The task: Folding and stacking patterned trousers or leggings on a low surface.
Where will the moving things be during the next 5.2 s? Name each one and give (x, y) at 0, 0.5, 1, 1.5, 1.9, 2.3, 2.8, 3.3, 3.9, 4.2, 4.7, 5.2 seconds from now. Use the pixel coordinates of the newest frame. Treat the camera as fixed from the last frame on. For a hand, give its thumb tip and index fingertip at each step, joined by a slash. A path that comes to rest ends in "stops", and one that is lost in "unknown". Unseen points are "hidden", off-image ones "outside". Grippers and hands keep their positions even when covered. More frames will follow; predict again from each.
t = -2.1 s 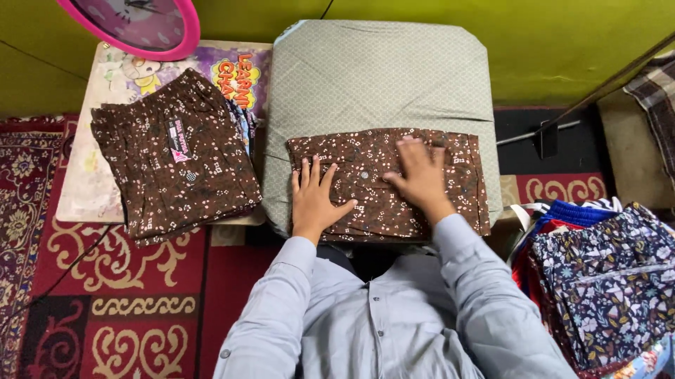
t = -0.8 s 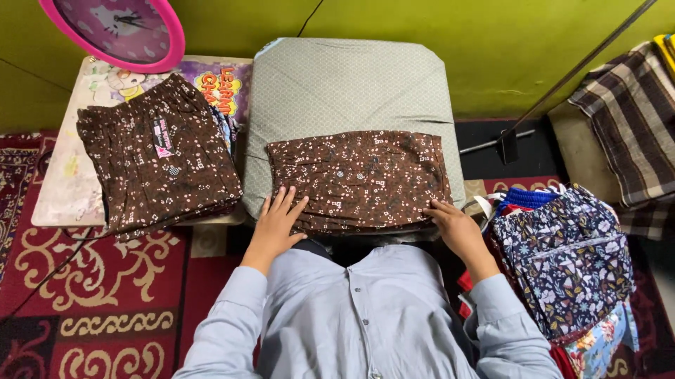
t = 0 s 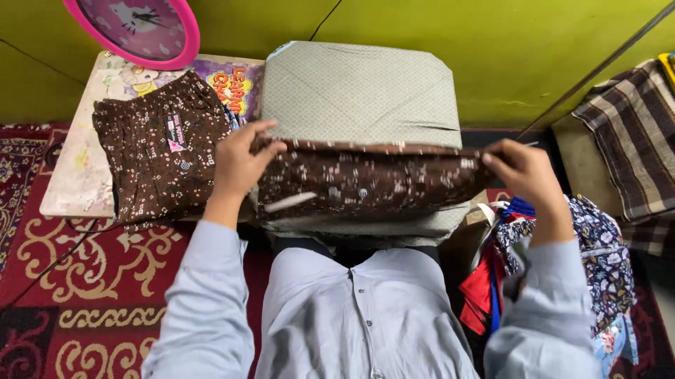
brown patterned trousers: (369, 179) (359, 173) (355, 176) (355, 176) (355, 176) (355, 176) (363, 176) (358, 174) (366, 154) (358, 172) stops
left hand: (286, 144)/(276, 124) (332, 199)/(324, 172) (332, 202)/(322, 173) (332, 203)/(323, 172) (332, 202)/(322, 173) (328, 204)/(321, 177) (309, 147)/(312, 123) (311, 133)/(318, 128) (290, 179)/(306, 177) (299, 208)/(302, 201) (333, 199)/(323, 170) (333, 204)/(325, 172)
right hand: (490, 161)/(489, 155) (328, 204)/(334, 174) (389, 194)/(412, 173) (372, 166)/(383, 143) (362, 197)/(382, 166) (414, 214)/(434, 188) (417, 211)/(433, 186) (442, 160)/(441, 125) (448, 184)/(443, 177) (440, 202)/(448, 192) (354, 198)/(363, 169) (323, 195)/(332, 161)

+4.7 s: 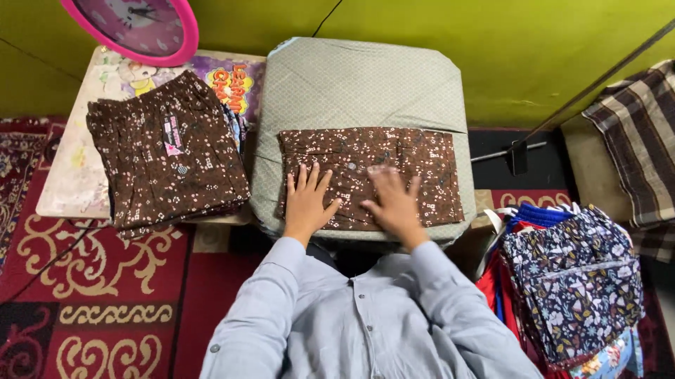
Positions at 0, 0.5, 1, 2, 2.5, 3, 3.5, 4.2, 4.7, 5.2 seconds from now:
left hand: (339, 203)/(329, 172) (339, 208)/(331, 175) (339, 202)/(330, 173) (338, 201)/(325, 172) (339, 210)/(315, 166) (341, 215)/(332, 176) stops
right hand: (361, 202)/(371, 171) (329, 198)/(339, 162) (400, 155)/(421, 133) (448, 222)/(448, 220) (345, 216)/(343, 204) (351, 185)/(370, 157) (351, 156)/(374, 133) (403, 206)/(430, 182) (393, 159)/(416, 141) (426, 198)/(447, 186)

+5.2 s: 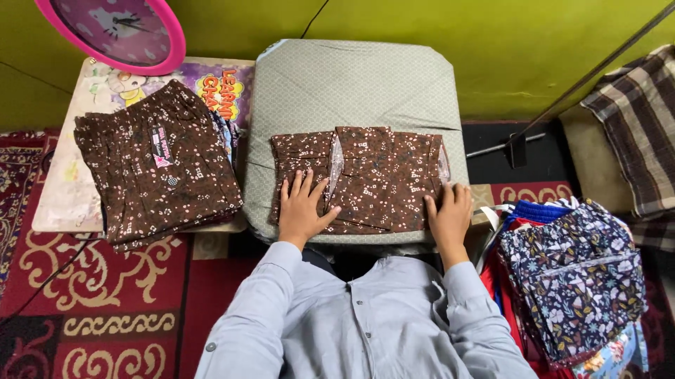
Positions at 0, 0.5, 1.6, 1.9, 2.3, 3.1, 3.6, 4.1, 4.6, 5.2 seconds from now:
brown patterned trousers: (359, 181) (335, 183) (334, 184) (334, 176) (325, 170) (361, 179) (362, 181) stops
left hand: (339, 211)/(326, 180) (336, 207)/(324, 179) (338, 219)/(324, 183) (331, 166)/(325, 128) (306, 124)/(327, 111) (318, 215)/(317, 215) (352, 199)/(341, 170) (369, 180)/(352, 155) (357, 216)/(338, 175) (363, 254)/(348, 209)
right hand: (425, 198)/(445, 185) (366, 197)/(368, 164) (368, 168)/(388, 146) (380, 188)/(385, 167) (382, 192)/(381, 178) (393, 209)/(395, 197) (364, 188)/(379, 160) (358, 168)/(372, 144) (375, 201)/(391, 169) (368, 235)/(375, 199)

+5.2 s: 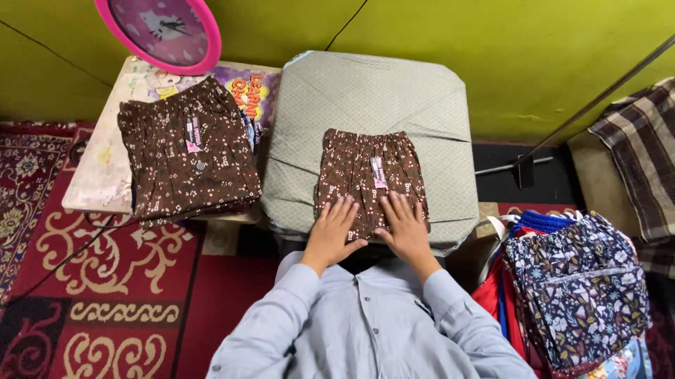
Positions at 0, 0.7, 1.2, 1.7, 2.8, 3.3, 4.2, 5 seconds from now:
brown patterned trousers: (370, 185) (370, 185) (369, 185) (281, 128) (195, 145) stops
navy floral trousers: (578, 287) (578, 287) (578, 287) (578, 287) (578, 287) (594, 267) (377, 195) (370, 204)
left hand: (368, 246)/(356, 204) (379, 225)/(364, 187) (337, 200)/(322, 185) (244, 145)/(237, 120) (359, 196)/(355, 161) (498, 261)/(541, 248) (317, 232)/(313, 217) (305, 214)/(294, 201)
right hand: (373, 231)/(382, 198) (370, 206)/(391, 180) (405, 196)/(414, 177) (338, 143)/(331, 109) (485, 251)/(489, 241) (547, 279)/(549, 275) (462, 235)/(456, 235) (443, 213)/(453, 195)

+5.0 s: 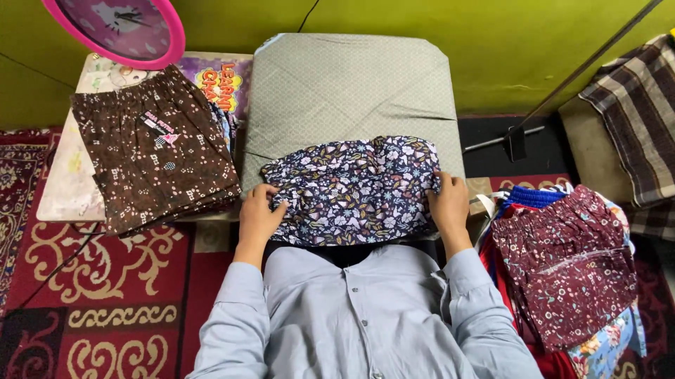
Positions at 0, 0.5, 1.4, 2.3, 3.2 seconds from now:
navy floral trousers: (352, 191) (355, 189) (345, 187) (365, 99) (350, 160)
left hand: (287, 206)/(275, 193) (281, 198)/(274, 192) (280, 207)/(275, 193) (279, 133)/(274, 120) (331, 201)/(327, 170)
right hand: (429, 194)/(438, 175) (439, 187)/(445, 184) (420, 186)/(425, 177) (460, 126)/(463, 130) (330, 199)/(334, 174)

